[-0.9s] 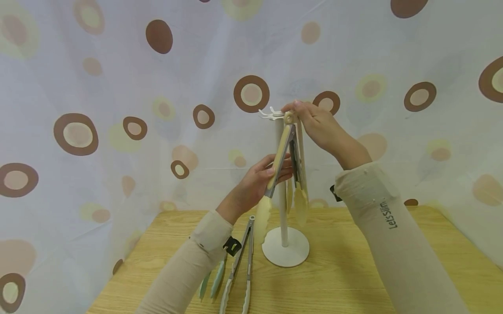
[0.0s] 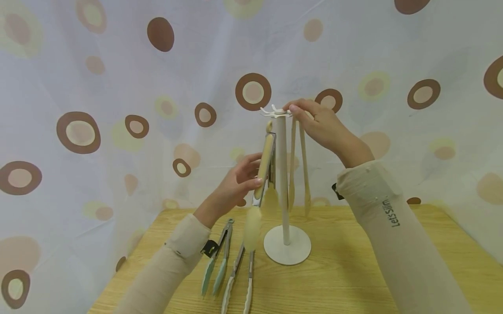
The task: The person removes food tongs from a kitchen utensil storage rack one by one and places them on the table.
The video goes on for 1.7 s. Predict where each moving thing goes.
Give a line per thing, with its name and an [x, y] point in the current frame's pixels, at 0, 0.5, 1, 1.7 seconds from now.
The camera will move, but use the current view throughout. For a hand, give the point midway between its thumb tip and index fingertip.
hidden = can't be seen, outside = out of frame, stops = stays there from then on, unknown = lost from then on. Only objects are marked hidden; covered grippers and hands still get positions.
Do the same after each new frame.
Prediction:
yellow-tipped metal tongs: [263, 182] [244, 188] [230, 192] [216, 197]
left hand: [270, 166] [254, 167] [238, 169] [223, 177]

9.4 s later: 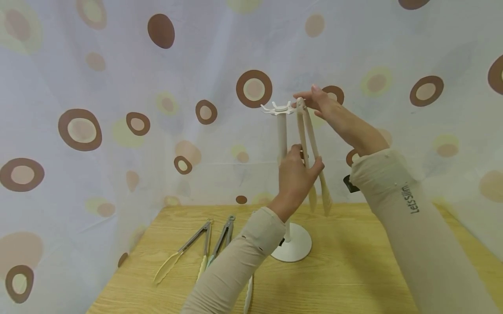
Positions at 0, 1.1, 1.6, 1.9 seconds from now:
beige plastic tongs: [310, 155] [297, 156] [268, 155] [245, 155]
left hand: [317, 153] [303, 158] [277, 156] [253, 155]
right hand: [304, 95] [301, 106] [299, 111] [299, 111]

